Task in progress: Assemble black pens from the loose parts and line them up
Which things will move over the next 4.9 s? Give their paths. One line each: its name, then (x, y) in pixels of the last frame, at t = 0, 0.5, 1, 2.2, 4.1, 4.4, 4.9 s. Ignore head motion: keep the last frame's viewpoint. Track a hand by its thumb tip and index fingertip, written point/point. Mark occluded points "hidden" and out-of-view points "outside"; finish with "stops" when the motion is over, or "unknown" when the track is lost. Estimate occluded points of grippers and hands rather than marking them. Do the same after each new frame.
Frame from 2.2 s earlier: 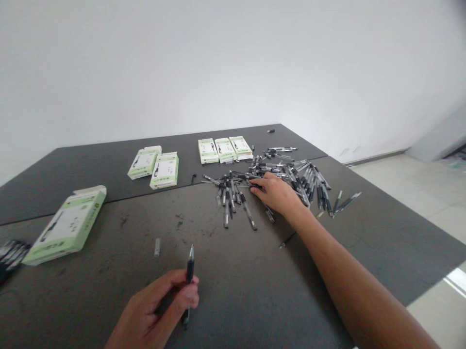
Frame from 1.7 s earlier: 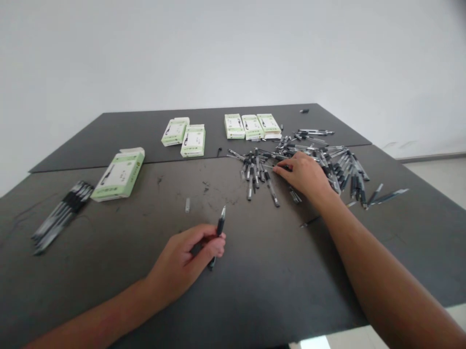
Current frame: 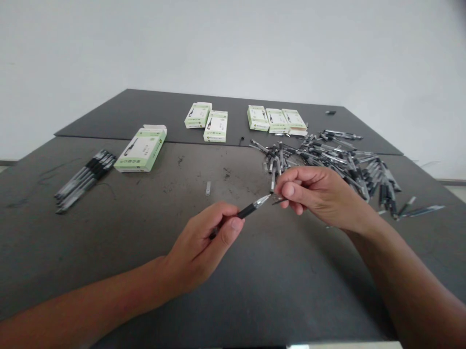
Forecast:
black gel pen: (240, 215) (244, 222) (244, 223) (243, 220) hidden hidden (84, 198)
pen cap with black clip: (280, 197) (278, 206) (273, 209) (268, 208) hidden hidden hidden
right hand: (275, 193)/(275, 199) (274, 194)/(275, 201) (270, 204)/(271, 205) (279, 186)/(237, 170) (287, 166)/(282, 156) (283, 169)/(279, 158) (296, 156)/(294, 150)

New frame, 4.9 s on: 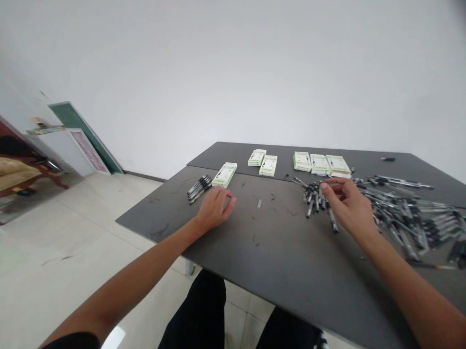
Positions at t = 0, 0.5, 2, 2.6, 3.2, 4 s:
clear pen barrel with black grip: hidden hidden (293, 208) (283, 207) (284, 208) (285, 211)
left hand: (233, 199)/(232, 199) (303, 221)/(302, 223) (294, 200)/(292, 208) (285, 194)/(282, 207) (288, 197)/(283, 209) (292, 199)/(283, 210)
right hand: (323, 186)/(326, 183) (339, 193)/(343, 195) (292, 210)/(294, 215) (333, 197)/(332, 197) (331, 195)/(332, 195) (355, 195)/(353, 196)

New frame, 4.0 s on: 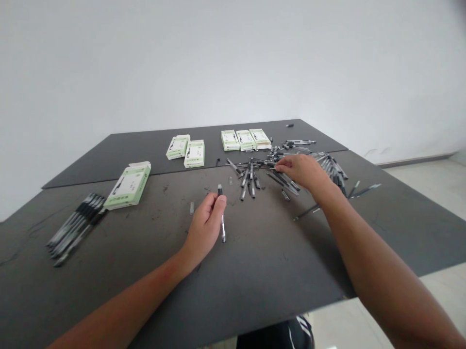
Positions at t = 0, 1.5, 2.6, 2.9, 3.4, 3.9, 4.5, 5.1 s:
clear pen barrel with black grip: (222, 213) (233, 209) stops
thin ink refill: hidden (248, 151) (231, 184) hidden hidden hidden hidden hidden
left hand: (225, 196)/(220, 212) (237, 208)/(238, 210) stops
right hand: (279, 167)/(277, 167) (233, 184)/(230, 184) (241, 176)/(235, 170) (274, 148)/(270, 148) (289, 149)/(288, 144) (265, 166)/(263, 164) (257, 173)/(256, 166) (279, 158)/(275, 149)

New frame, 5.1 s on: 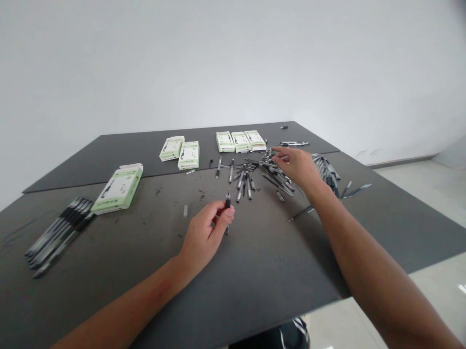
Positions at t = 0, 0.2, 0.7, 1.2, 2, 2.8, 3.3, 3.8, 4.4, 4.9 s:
right hand: (274, 159)/(270, 150) (281, 154)/(281, 148) (289, 165)/(288, 164) (275, 169)/(273, 165) (267, 158)/(264, 160) (267, 160)/(265, 161) (265, 162)/(265, 159) (267, 165)/(265, 163) stops

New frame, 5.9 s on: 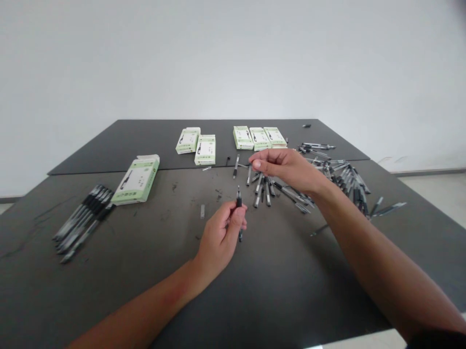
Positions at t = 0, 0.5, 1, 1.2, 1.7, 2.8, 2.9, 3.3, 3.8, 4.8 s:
clear pen barrel with black grip: (240, 216) (239, 219) (246, 223) (247, 224) (249, 227) (253, 231) (254, 234) (254, 231) stops
small silver pen tip cone: (251, 164) (259, 192) (269, 206) (268, 208) (268, 214) (255, 204) (256, 211) (255, 206) stops
left hand: (241, 209)/(246, 211) (244, 217)/(251, 219) (252, 223)/(258, 225) (253, 224)/(258, 226) (256, 226)/(258, 230) (258, 223)/(263, 233) stops
right hand: (254, 165)/(249, 164) (266, 200)/(258, 191) (271, 214)/(265, 202) (271, 216)/(266, 205) (272, 218)/(263, 212) (256, 207)/(248, 220) (253, 214)/(251, 216) (258, 208)/(242, 207) (256, 207)/(240, 205) (253, 210)/(247, 208)

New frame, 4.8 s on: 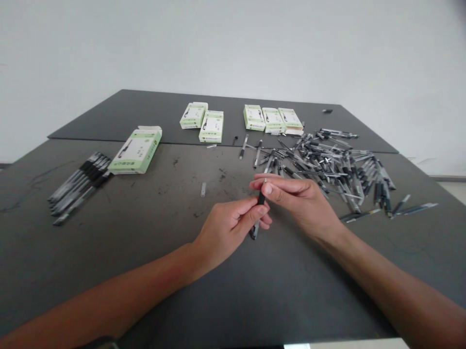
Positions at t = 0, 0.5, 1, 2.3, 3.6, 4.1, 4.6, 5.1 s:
right hand: (261, 189)/(254, 187) (263, 188)/(249, 189) (264, 187)/(248, 189) (283, 151)/(283, 151) (284, 153)/(282, 154) stops

